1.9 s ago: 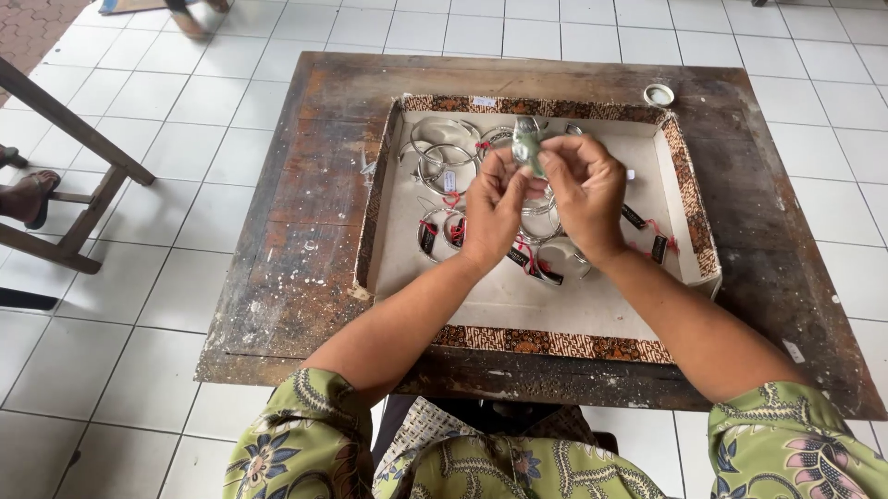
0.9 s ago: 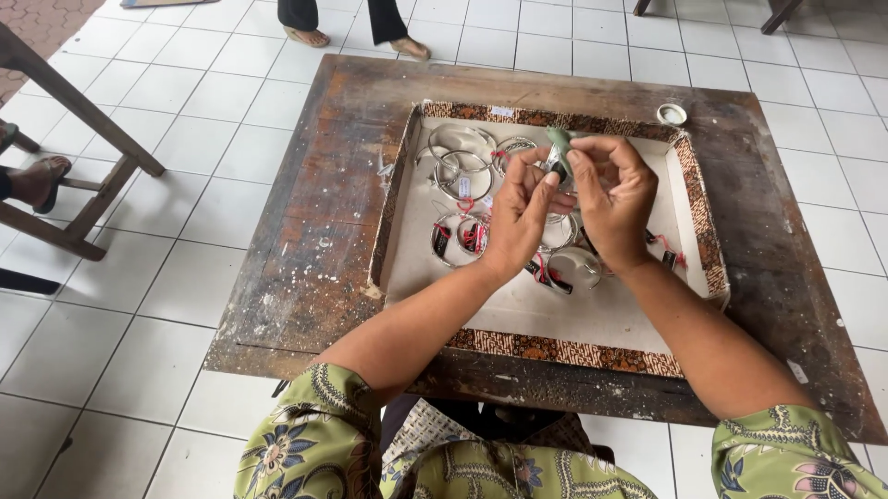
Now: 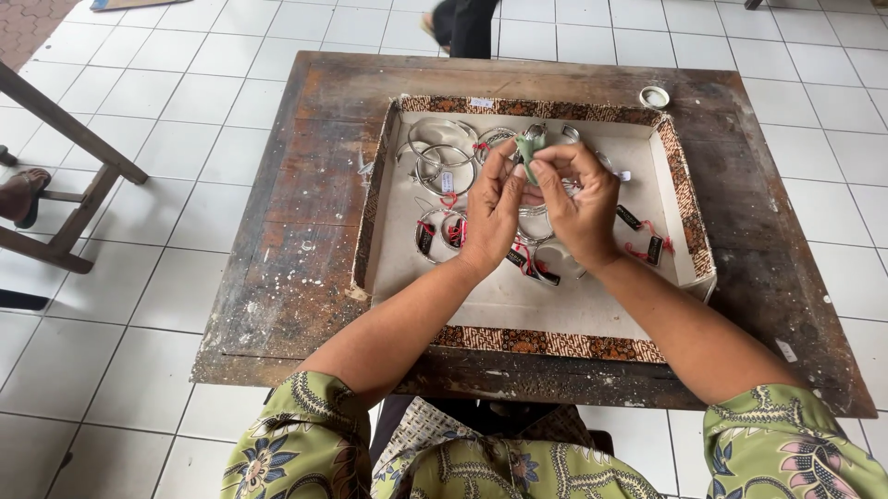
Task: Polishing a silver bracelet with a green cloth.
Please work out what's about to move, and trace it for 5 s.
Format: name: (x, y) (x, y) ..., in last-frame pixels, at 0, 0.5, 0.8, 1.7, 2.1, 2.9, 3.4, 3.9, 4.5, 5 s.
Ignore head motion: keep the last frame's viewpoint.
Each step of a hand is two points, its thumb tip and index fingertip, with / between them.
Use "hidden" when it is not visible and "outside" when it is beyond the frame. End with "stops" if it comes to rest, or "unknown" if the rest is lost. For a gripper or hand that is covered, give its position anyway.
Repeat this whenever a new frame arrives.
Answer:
silver cuff bracelet: (527, 155) (538, 175) (539, 174) (532, 178) (538, 176) (530, 151) (523, 164) (523, 159) (534, 177) (550, 172)
green polishing cloth: (529, 152) (540, 145) (537, 146) (533, 152) (539, 143) (531, 152) (528, 142) (523, 146) (540, 163) (550, 125)
left hand: (516, 168)/(518, 137) (531, 178)/(532, 146) (531, 179)/(533, 150) (527, 181)/(531, 154) (530, 179)/(535, 152) (514, 168)/(516, 139) (519, 165)/(523, 144) (522, 156)/(526, 137) (522, 157)/(563, 123) (550, 189)/(551, 185)
right hand: (535, 158)/(535, 157) (550, 142)/(551, 140) (548, 142)/(549, 140) (543, 151)/(543, 147) (551, 141)/(551, 141) (531, 162)/(534, 162) (538, 156)/(540, 153) (533, 159)/(534, 155) (541, 166)/(539, 169) (559, 138)/(549, 127)

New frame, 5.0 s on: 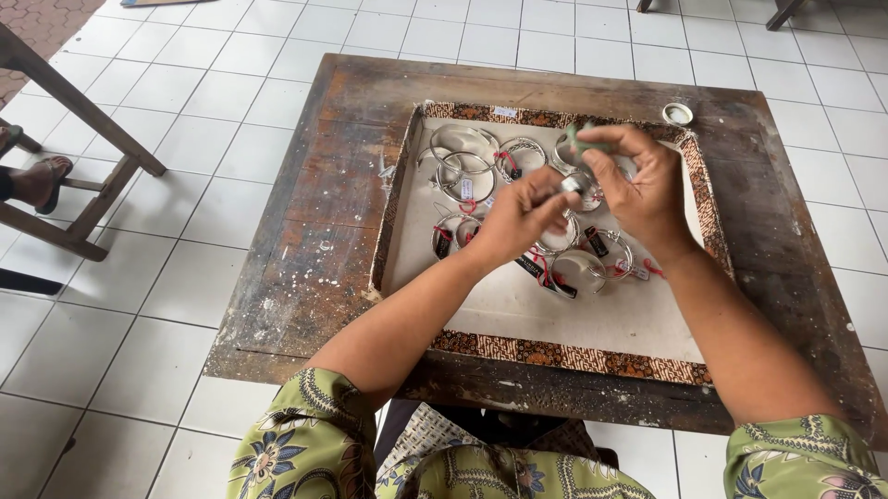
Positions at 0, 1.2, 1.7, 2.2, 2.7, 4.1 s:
silver cuff bracelet: (573, 184) (561, 179) (561, 183) (562, 182) (565, 198) (543, 196)
green polishing cloth: (577, 139) (578, 146) (571, 155) (567, 162) (567, 178) (555, 180)
left hand: (573, 202)/(573, 197) (573, 198)/(585, 182) (559, 195)/(567, 180) (565, 201)/(574, 188) (575, 214)/(583, 209) (554, 201)/(559, 192)
right hand: (586, 152)/(576, 141) (576, 165)/(572, 118) (550, 190)/(571, 130) (557, 189)/(565, 137) (580, 161)/(552, 165) (565, 174)/(552, 149)

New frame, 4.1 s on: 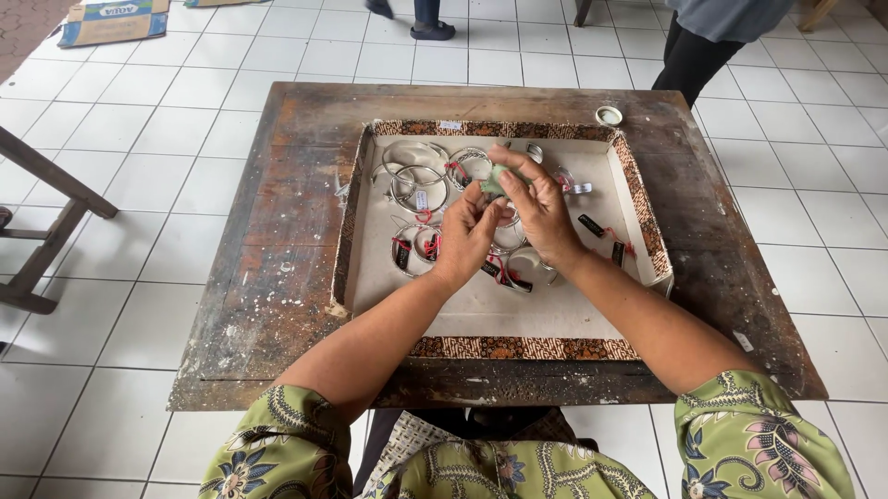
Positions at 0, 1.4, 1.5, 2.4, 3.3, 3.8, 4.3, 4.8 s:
silver cuff bracelet: (490, 198) (499, 210) (499, 208) (492, 202) hidden hidden (502, 213) (509, 209)
green polishing cloth: (494, 182) (508, 187) (507, 187) (500, 180) (504, 206) (513, 182) (517, 190) (519, 180)
left hand: (500, 202)/(504, 193) (503, 205)/(504, 189) (501, 204)/(503, 188) (504, 206)/(507, 196) (496, 204)/(511, 211) (494, 203)/(512, 200) (510, 214)/(516, 207) (510, 212)/(513, 211)
right hand: (502, 175)/(488, 154) (501, 192)/(500, 158) (501, 188)/(499, 161) (494, 185)/(487, 148) (500, 236)/(475, 175) (510, 193)/(484, 176) (502, 200)/(494, 157) (512, 186)/(500, 149)

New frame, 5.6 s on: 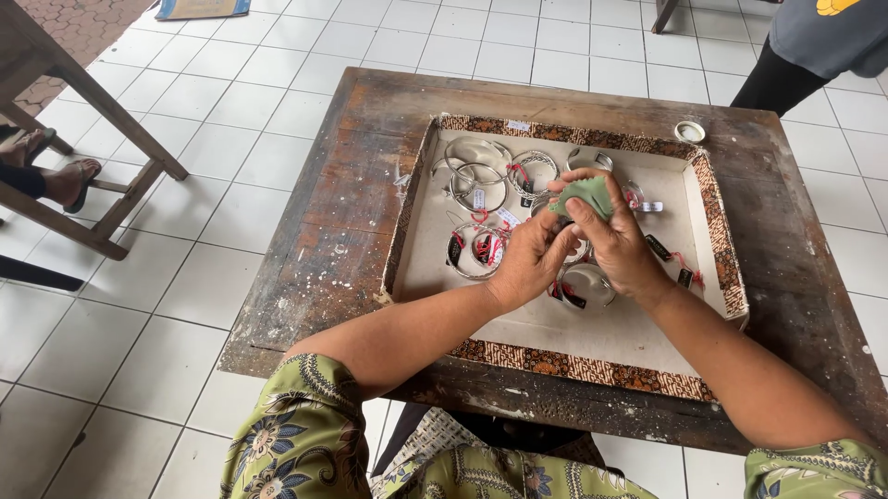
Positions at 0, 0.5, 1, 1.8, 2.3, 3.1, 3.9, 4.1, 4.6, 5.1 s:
silver cuff bracelet: (566, 222) (567, 222) (567, 223) (564, 228) (568, 224) (567, 225) (570, 228) (567, 228) (570, 232) (583, 237)
right hand: (574, 203)/(568, 177) (574, 199)/(571, 174) (571, 205)/(567, 171) (571, 206)/(565, 183) (581, 204)/(571, 174) (579, 200)/(571, 177) (583, 196)/(569, 177) (580, 198)/(571, 186) (570, 207)/(564, 190) (597, 189)/(571, 200)

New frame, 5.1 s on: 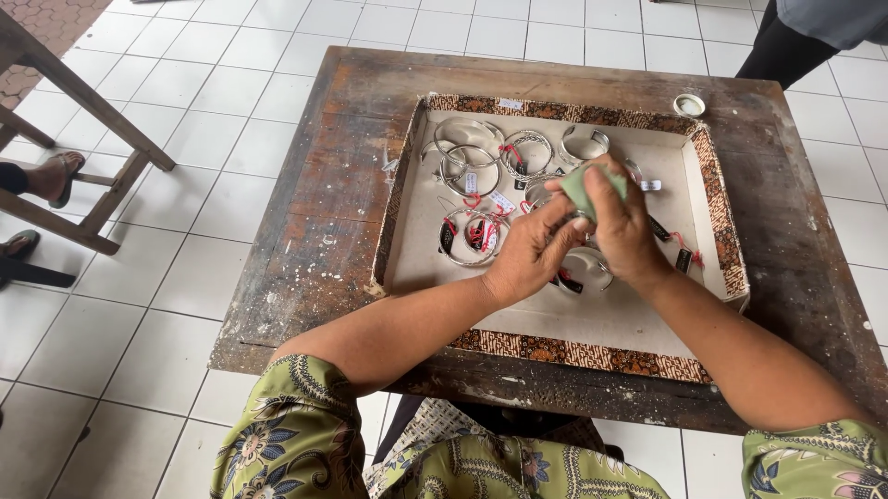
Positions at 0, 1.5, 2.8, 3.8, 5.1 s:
silver cuff bracelet: (580, 220) (572, 220) (571, 214) (580, 216) (562, 216)
green polishing cloth: (588, 189) (585, 195) (588, 185) (581, 187) (560, 189)
right hand: (594, 169)/(567, 182) (584, 186)/(572, 147) (588, 169)/(595, 143) (594, 158)/(556, 174) (581, 181)/(560, 168)

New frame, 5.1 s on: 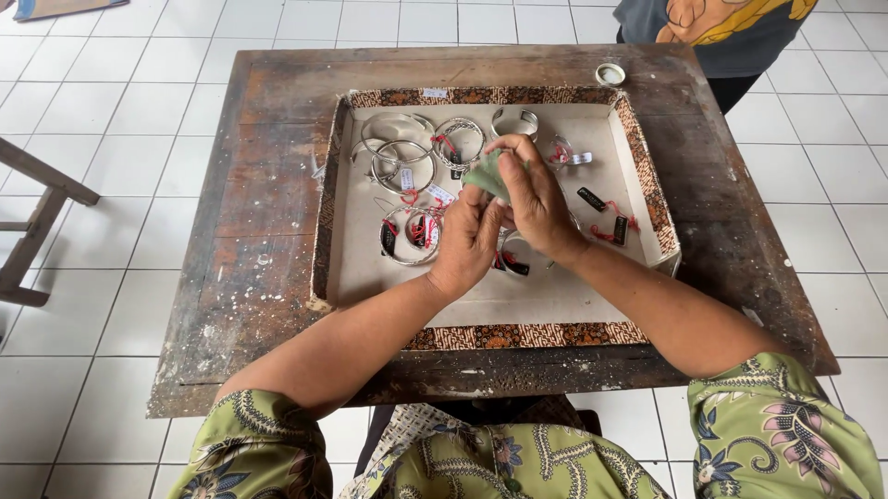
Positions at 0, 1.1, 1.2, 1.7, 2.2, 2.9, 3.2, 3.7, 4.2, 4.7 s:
silver cuff bracelet: (497, 201) (498, 196) (496, 187) (482, 133) (475, 199) (492, 208) (481, 205) (484, 204) (485, 208) hidden
green polishing cloth: (488, 175) (497, 167) (488, 174) (469, 159) (473, 176) (488, 175) (481, 180) (486, 180) (491, 183) (485, 188)
left hand: (503, 198)/(508, 201) (505, 197)/(515, 182) (493, 198)/(500, 188) (478, 182)/(482, 181) (485, 200)/(493, 194) (504, 210)/(511, 199) (484, 202)/(492, 195) (489, 201)/(499, 193) (494, 203)/(502, 194) (477, 208)/(485, 191)
right hand: (506, 164)/(487, 153) (505, 150)/(484, 151) (489, 171)/(482, 136) (468, 156)/(459, 101) (482, 170)/(466, 149) (503, 157)/(477, 161) (496, 170)/(480, 148) (501, 167)/(485, 158) (502, 167)/(483, 159) (482, 187)/(481, 143)

